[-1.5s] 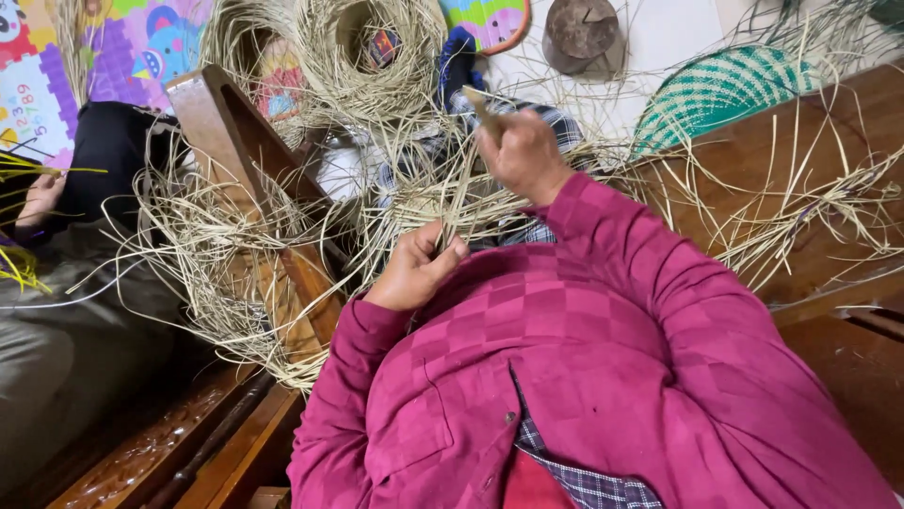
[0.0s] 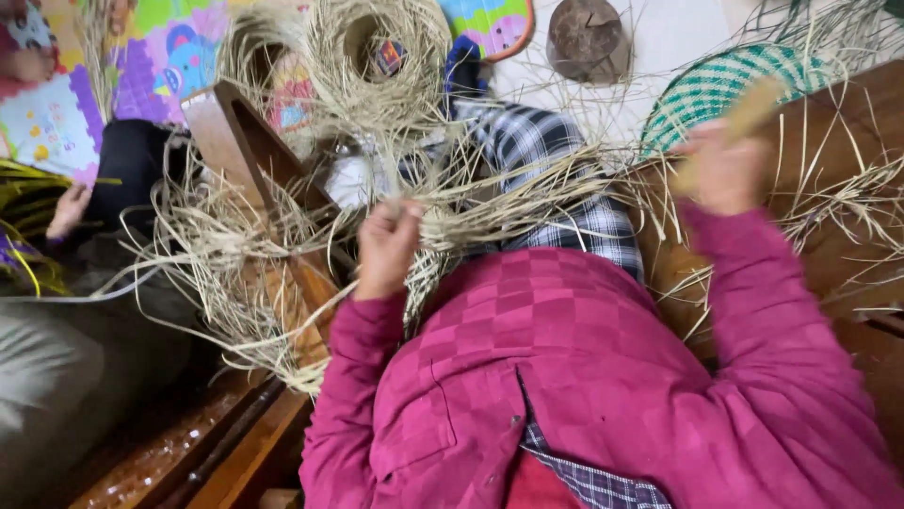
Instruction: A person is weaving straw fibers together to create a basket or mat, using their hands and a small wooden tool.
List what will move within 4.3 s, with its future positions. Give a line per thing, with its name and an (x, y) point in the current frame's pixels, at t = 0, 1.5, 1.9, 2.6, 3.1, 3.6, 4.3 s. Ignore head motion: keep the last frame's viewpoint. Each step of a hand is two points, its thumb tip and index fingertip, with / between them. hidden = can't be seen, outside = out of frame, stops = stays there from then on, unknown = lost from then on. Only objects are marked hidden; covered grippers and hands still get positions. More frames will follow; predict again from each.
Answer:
small flat wooden tool: (727, 134) (478, 189) (515, 170) (825, 131) (883, 246) (731, 231) (684, 228)
thin bunch of long straw strips: (394, 195) (465, 217) (481, 215) (384, 267) (267, 214) (415, 192) (387, 253)
left hand: (413, 207)/(415, 208) (480, 238)/(469, 242) (481, 239)/(471, 241) (385, 268)/(384, 281) (242, 252)/(240, 253) (425, 225)/(419, 225) (481, 233)/(490, 247)
right hand: (712, 133)/(711, 133) (473, 194)/(479, 212) (505, 187)/(500, 202) (801, 148)/(804, 173) (861, 250)/(857, 276) (717, 228)/(743, 244) (393, 235)/(391, 236)

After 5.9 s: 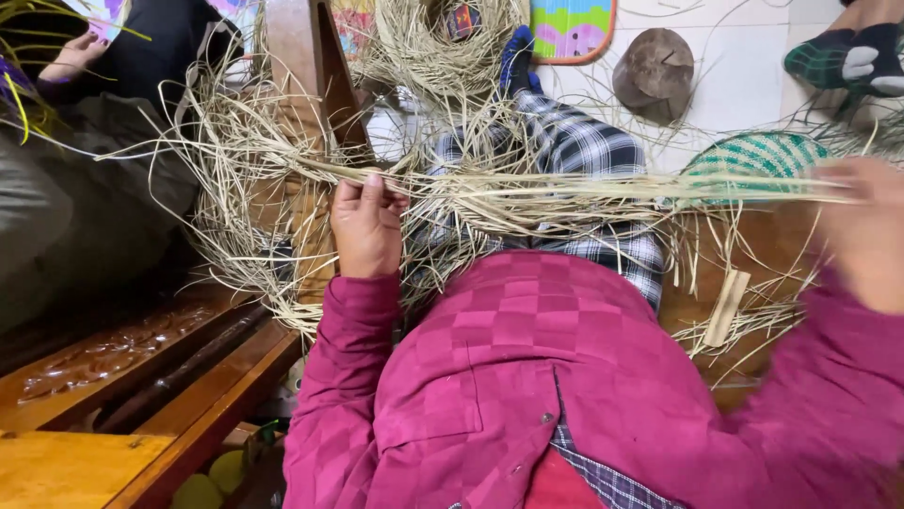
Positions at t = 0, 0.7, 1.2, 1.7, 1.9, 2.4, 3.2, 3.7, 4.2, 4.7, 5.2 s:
thin bunch of long straw strips: (565, 185) (501, 195) (512, 202) (516, 198) (518, 201) (519, 212) (496, 226) (496, 238) (500, 255) (405, 198) (287, 241)
left hand: (372, 175)/(372, 175) (523, 221)/(522, 226) (517, 226)/(513, 226) (517, 232)/(513, 236) (521, 238)/(516, 242) (522, 244)/(515, 243) (501, 237)/(495, 246) (492, 217)/(492, 224) (498, 261)/(497, 258) (353, 201)/(356, 204) (104, 290)/(120, 282)
right hand: (789, 217)/(780, 197) (526, 225)/(523, 210) (514, 223)/(512, 217) (518, 211)/(519, 208) (524, 208)/(525, 205) (528, 219)/(520, 213) (635, 151)/(637, 141) (509, 259)/(507, 259) (513, 254)/(515, 250) (689, 240)/(689, 235) (777, 350)/(769, 371)

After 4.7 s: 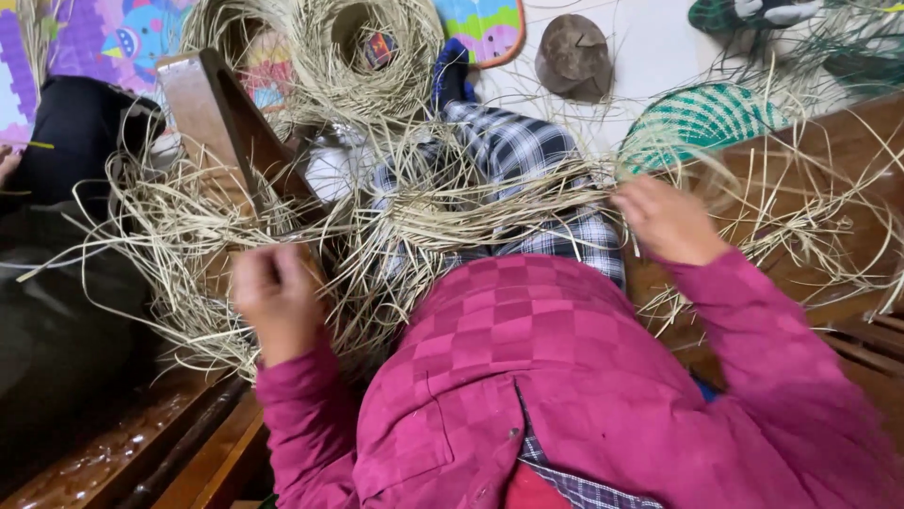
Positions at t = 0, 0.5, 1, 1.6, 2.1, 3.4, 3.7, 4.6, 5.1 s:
thin bunch of long straw strips: (332, 233) (217, 307) (449, 237) (445, 245) (446, 245) (447, 239) (449, 236) (457, 235) (457, 225)
left hand: (280, 250)/(284, 252) (24, 409)/(44, 395) (452, 270)/(445, 262) (439, 256)/(439, 246) (443, 252)/(442, 249) (447, 251)/(442, 244) (448, 246)/(442, 241) (456, 245)/(447, 243) (458, 246)/(453, 247)
right hand: (617, 204)/(618, 198) (728, 285)/(728, 306) (475, 244)/(459, 229) (449, 243)/(453, 239) (450, 245)/(457, 241) (449, 243)/(461, 242) (452, 238)/(467, 239) (460, 239)/(472, 238) (468, 195)/(481, 201)

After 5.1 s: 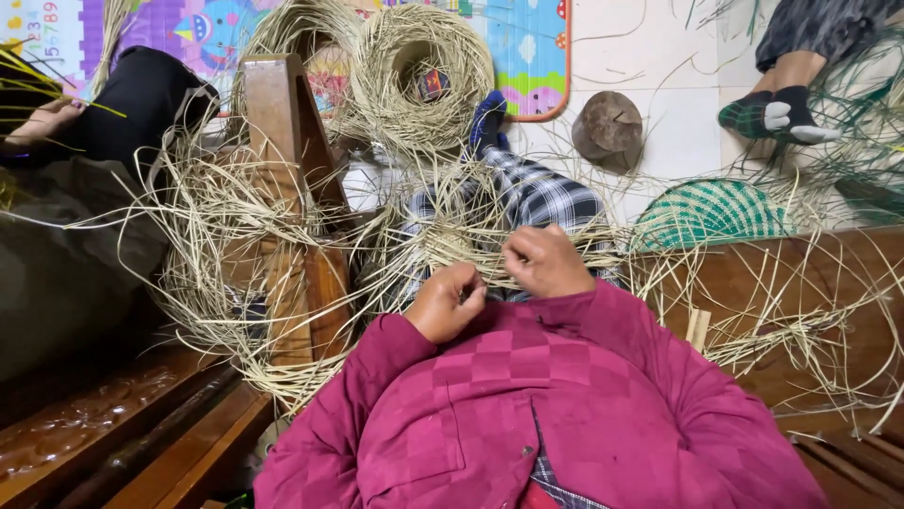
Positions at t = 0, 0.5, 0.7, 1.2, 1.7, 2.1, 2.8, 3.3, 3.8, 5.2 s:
thin bunch of long straw strips: (487, 273) (441, 315) (312, 285) (486, 258) (483, 257) (472, 254) (476, 252) (478, 263) (480, 261) (449, 311)
left hand: (484, 293)/(479, 293) (392, 348)/(392, 353) (286, 359)/(281, 374) (483, 261)/(476, 265) (471, 257)/(468, 257) (452, 247)/(449, 250) (454, 252)/(450, 253) (478, 270)/(472, 270) (474, 263)/(468, 267) (422, 352)/(418, 364)
right hand: (504, 248)/(515, 257) (610, 198)/(606, 198) (657, 215)/(652, 212) (494, 258)/(485, 246) (490, 255)/(496, 256) (494, 257)/(497, 259) (494, 252)/(486, 242) (485, 251)/(494, 258) (481, 255)/(492, 258) (645, 96)/(641, 102)

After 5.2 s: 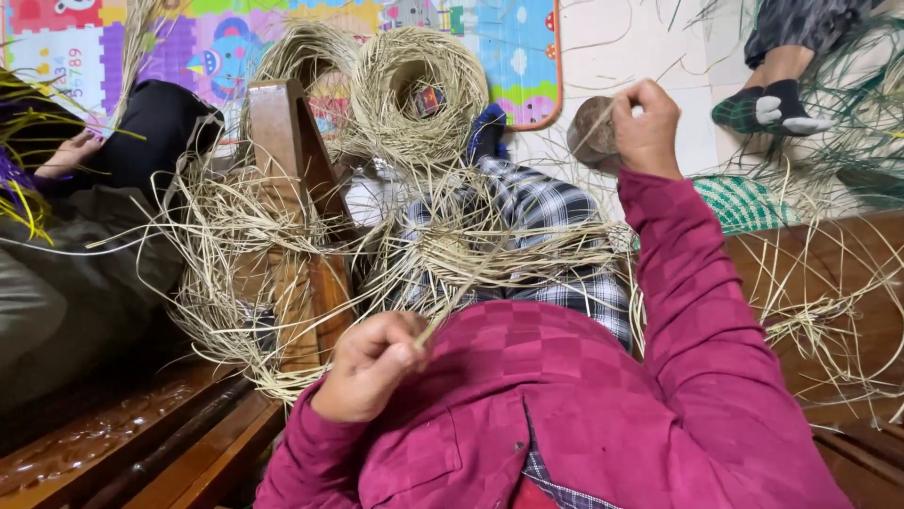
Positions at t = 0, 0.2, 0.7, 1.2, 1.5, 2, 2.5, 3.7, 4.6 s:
thin bunch of long straw strips: (444, 314) (401, 314) (262, 328) (631, 379) (370, 68) (474, 206) (456, 209) (520, 238) (396, 269)
left hand: (415, 351)/(412, 362) (350, 363)/(353, 371) (94, 398)/(112, 425) (156, 432)/(173, 448) (401, 182)/(402, 195) (470, 203)/(469, 201) (431, 204)/(428, 207) (509, 260)/(506, 262) (341, 296)/(336, 292)
right hand: (622, 99)/(618, 105) (631, 131)/(627, 131) (718, 168)/(714, 170) (782, 115)/(780, 115) (544, 158)/(539, 159) (479, 211)/(476, 216) (496, 191)/(493, 195) (543, 189)/(540, 204) (666, 173)/(646, 188)

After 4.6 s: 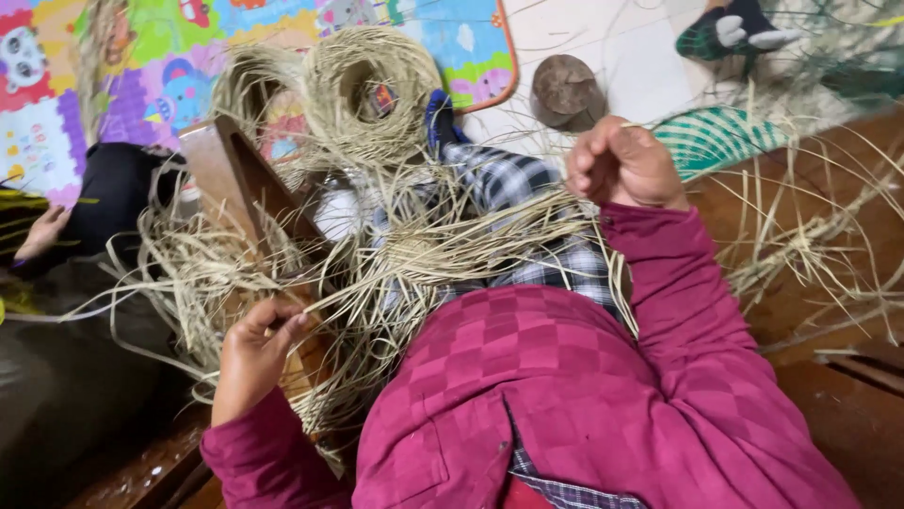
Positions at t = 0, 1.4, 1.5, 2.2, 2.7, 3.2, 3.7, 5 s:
thin bunch of long straw strips: (360, 283) (414, 237) (388, 237) (422, 220) (410, 226) (420, 227) (427, 245) (451, 228)
left hand: (318, 319)/(313, 316) (215, 316)/(217, 317) (189, 320)/(184, 320) (419, 226)/(417, 220) (387, 244)/(380, 240) (405, 228)/(401, 234) (412, 246)/(413, 248) (370, 258)/(365, 262)
right hand: (615, 128)/(598, 147) (622, 179)/(610, 168) (591, 193)/(581, 184) (421, 218)/(434, 226) (533, 123)/(531, 127) (554, 130)/(533, 119) (433, 243)/(444, 249) (574, 179)/(551, 181)

